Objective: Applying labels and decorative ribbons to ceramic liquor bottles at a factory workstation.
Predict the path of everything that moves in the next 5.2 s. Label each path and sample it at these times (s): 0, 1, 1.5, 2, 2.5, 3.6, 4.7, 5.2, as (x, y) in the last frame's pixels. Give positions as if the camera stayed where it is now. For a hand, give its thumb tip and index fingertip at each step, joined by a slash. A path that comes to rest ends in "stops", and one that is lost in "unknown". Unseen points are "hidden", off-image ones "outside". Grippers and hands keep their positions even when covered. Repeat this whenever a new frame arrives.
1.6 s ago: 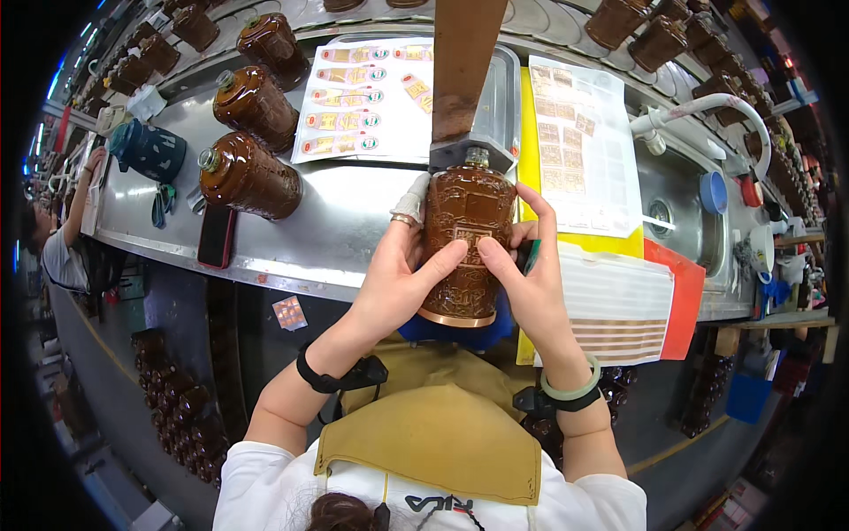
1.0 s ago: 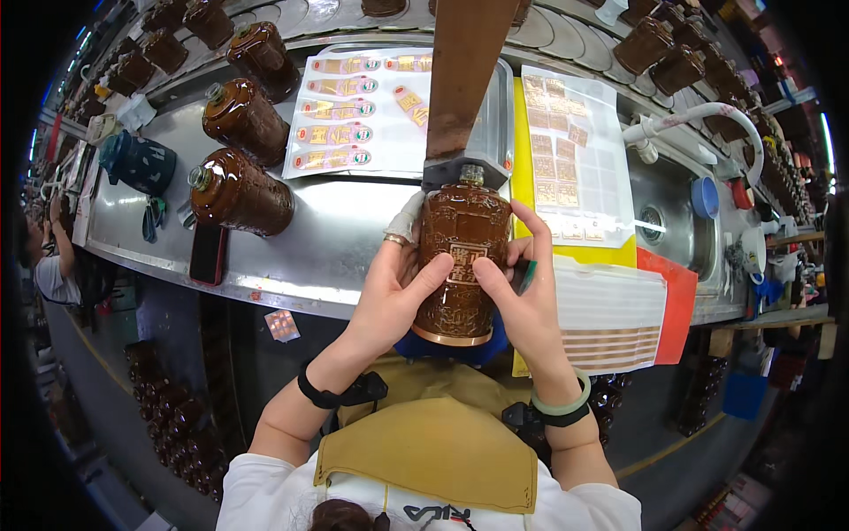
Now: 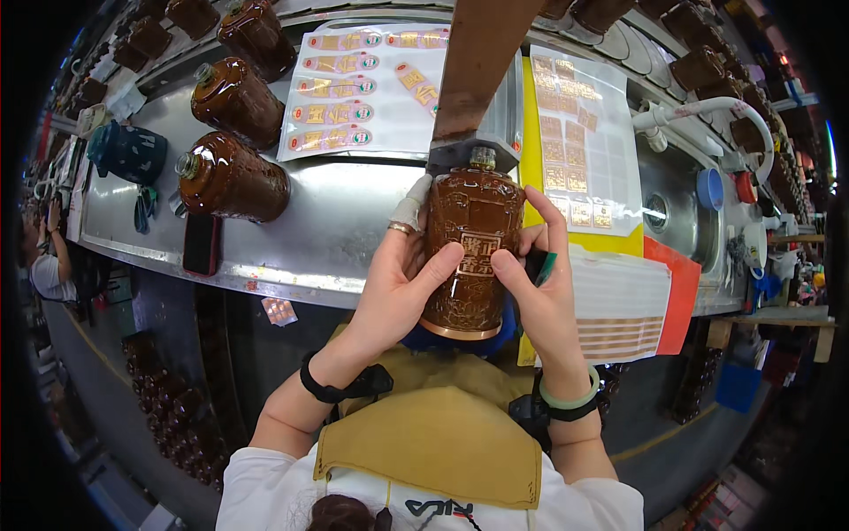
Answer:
brown ceramic bottle with gold base band: (471, 248) (472, 248) (472, 248) (469, 253) (466, 254) (472, 252) (478, 260) (514, 325)
black and green squeegee: (541, 265) (538, 267) (538, 266) (488, 246) (459, 174) (474, 354) (583, 133) (591, 193)
right hand: (489, 258)/(528, 194) (488, 257)/(527, 192) (489, 262)/(526, 196) (528, 243)/(499, 213) (485, 184)/(485, 162) (495, 344)/(488, 338) (588, 161)/(593, 144) (551, 189)/(563, 189)

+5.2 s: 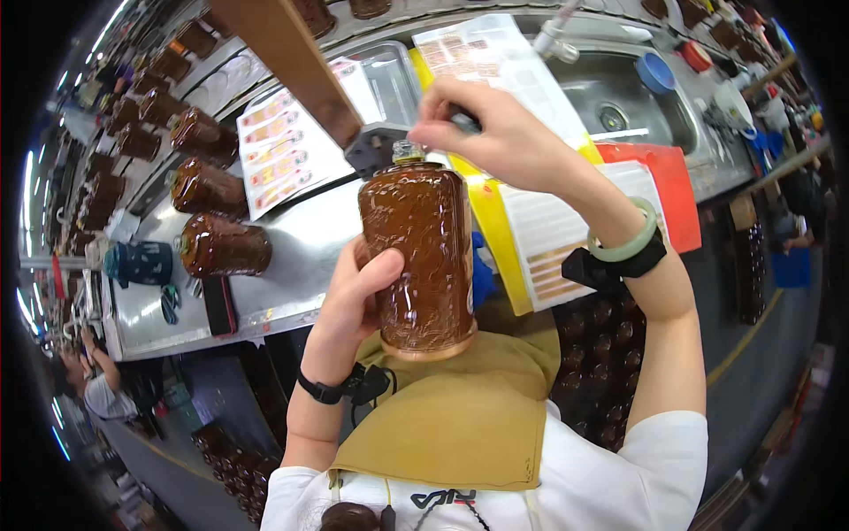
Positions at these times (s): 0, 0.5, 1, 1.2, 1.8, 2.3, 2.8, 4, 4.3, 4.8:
brown ceramic bottle with gold base band: (418, 255) (646, 355) (599, 420) (587, 417) (569, 408) (568, 409) (609, 422) hidden hidden hidden
brown ceramic bottle: (225, 247) (225, 247) (225, 247) (225, 247) (225, 247) (225, 247) (225, 247) (409, 236) (415, 222) (418, 219)
black and green squeegee: (463, 121) (671, 318) hidden hidden hidden hidden (582, 367) hidden hidden hidden
left hand: (395, 256)/(418, 221) (530, 386)/(520, 203) (516, 248)/(534, 199) (497, 208)/(511, 172) (504, 180)/(509, 146) (467, 259)/(476, 224) (230, 192)/(177, 182) (383, 221)/(382, 200) (394, 200)/(382, 186) (413, 211)/(358, 171)
right hand: (420, 137)/(439, 132) (648, 311)/(639, 286) (612, 426)/(611, 428) (593, 425)/(591, 427) (570, 411)/(567, 413) (577, 401)/(574, 405) (578, 355)/(578, 353) (419, 310)/(437, 194) (419, 291)/(433, 181) (436, 265)/(444, 159)

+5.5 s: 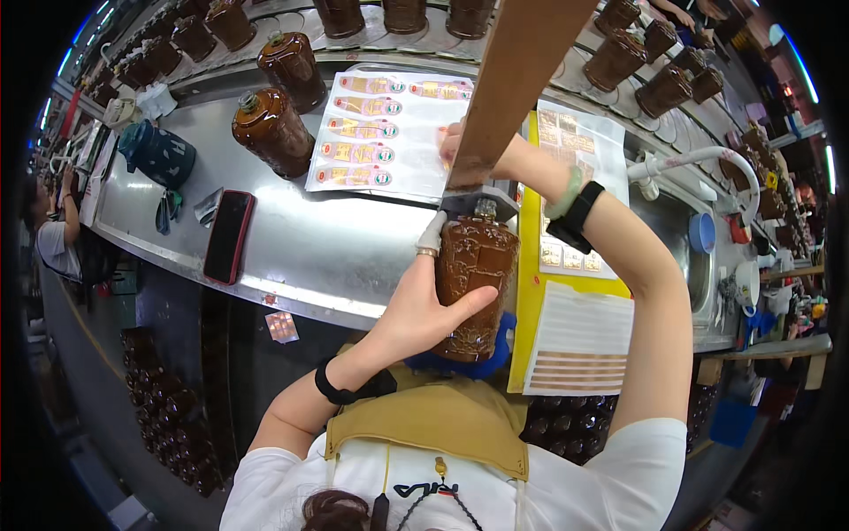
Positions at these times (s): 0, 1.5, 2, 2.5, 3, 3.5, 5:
brown ceramic bottle: (474, 283) (471, 277) (456, 273) (469, 277) (467, 276) (472, 279) (466, 283)
black and green squeegee: hidden hidden hidden hidden (557, 289) (530, 240) (529, 300)
long gold-lettered label decal: (444, 143) (574, 275) (645, 251) (633, 240) (498, 316) (478, 286) (483, 283)
left hand: (491, 293)/(447, 214) (451, 320)/(479, 270) (450, 331)/(436, 252) (457, 329)/(440, 248) (475, 332)/(423, 226) (485, 320)/(451, 240) (462, 285)/(440, 227)
right hand: (460, 161)/(443, 146) (593, 236)/(595, 225) (645, 230)/(651, 227) (644, 224)/(647, 217) (508, 288)/(508, 257) (482, 239)/(501, 219) (487, 289)/(518, 238)

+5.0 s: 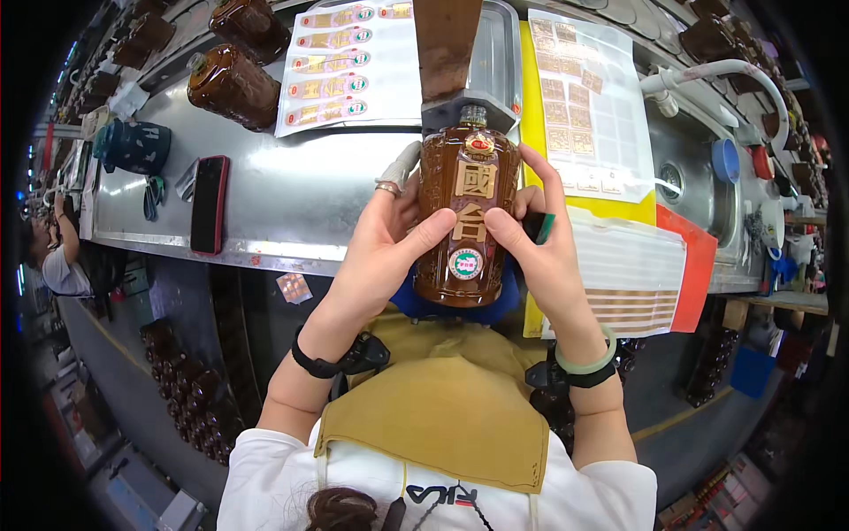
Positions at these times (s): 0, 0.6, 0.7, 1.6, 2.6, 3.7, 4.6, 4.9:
black and green squeegee: (539, 227) (539, 228) (539, 228) (542, 227) (541, 227) (611, 190) (539, 240) (550, 201)
long gold-lettered label decal: (472, 207) (473, 207) (472, 206) (471, 206) (472, 207) (470, 202) (459, 195) (458, 197)
right hand: (485, 216)/(520, 154) (478, 222)/(521, 152) (479, 221)/(521, 153) (492, 212)/(518, 155) (482, 221)/(521, 155) (629, 181)/(616, 151) (535, 225)/(530, 190) (561, 207)/(563, 170)

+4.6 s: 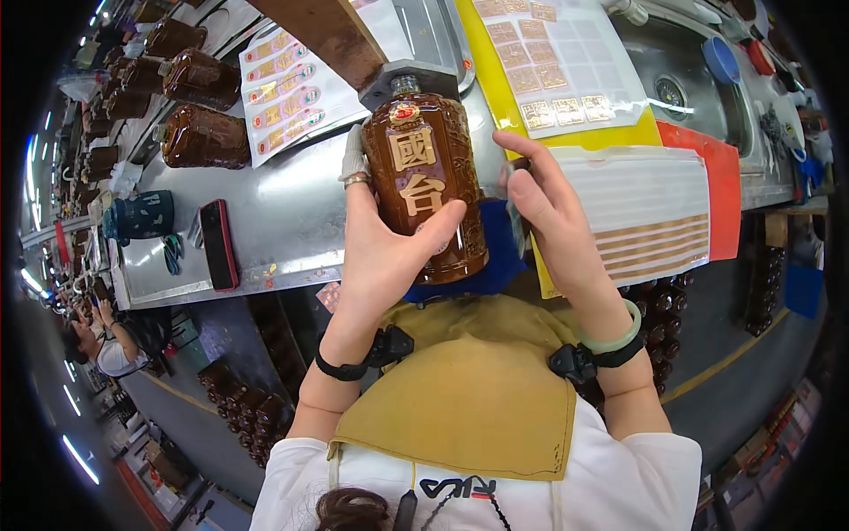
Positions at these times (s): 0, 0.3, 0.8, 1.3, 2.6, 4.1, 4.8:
black and green squeegee: (517, 192) (508, 147) (452, 136) (433, 221) (497, 133) (485, 109) (491, 103)
long gold-lettered label decal: (418, 170) (419, 172) (428, 175) (430, 162) (432, 179) stops
left hand: (462, 204)/(401, 147) (455, 212)/(397, 150) (421, 204)/(380, 141) (339, 180)/(385, 146) (406, 134)/(395, 102) (399, 110)/(405, 101) (428, 168)/(402, 116)
right hand: (502, 177)/(497, 142) (523, 150)/(510, 108) (494, 135)/(465, 117) (451, 295)/(426, 289) (437, 144)/(455, 105) (432, 106)/(452, 108) (449, 99)/(454, 102)

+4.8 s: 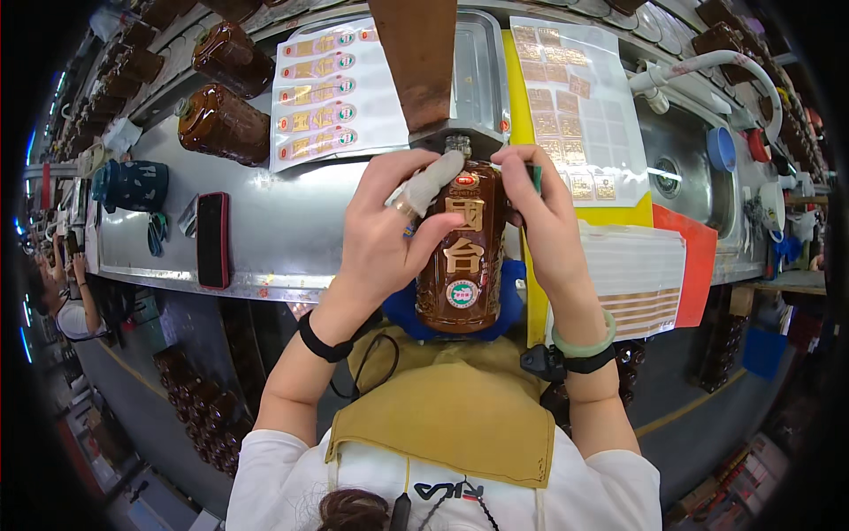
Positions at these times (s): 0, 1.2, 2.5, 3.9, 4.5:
black and green squeegee: (532, 179) (527, 211) (470, 184) (526, 265) (523, 264)
left hand: (464, 225)/(452, 172) (473, 264)/(461, 200) (337, 306)/(378, 226) (444, 299)/(448, 256) (453, 303)/(471, 258)
right hand: (499, 167)/(497, 168) (512, 179)/(497, 171) (480, 203)/(466, 190) (486, 274)/(498, 233) (493, 263)/(498, 235)

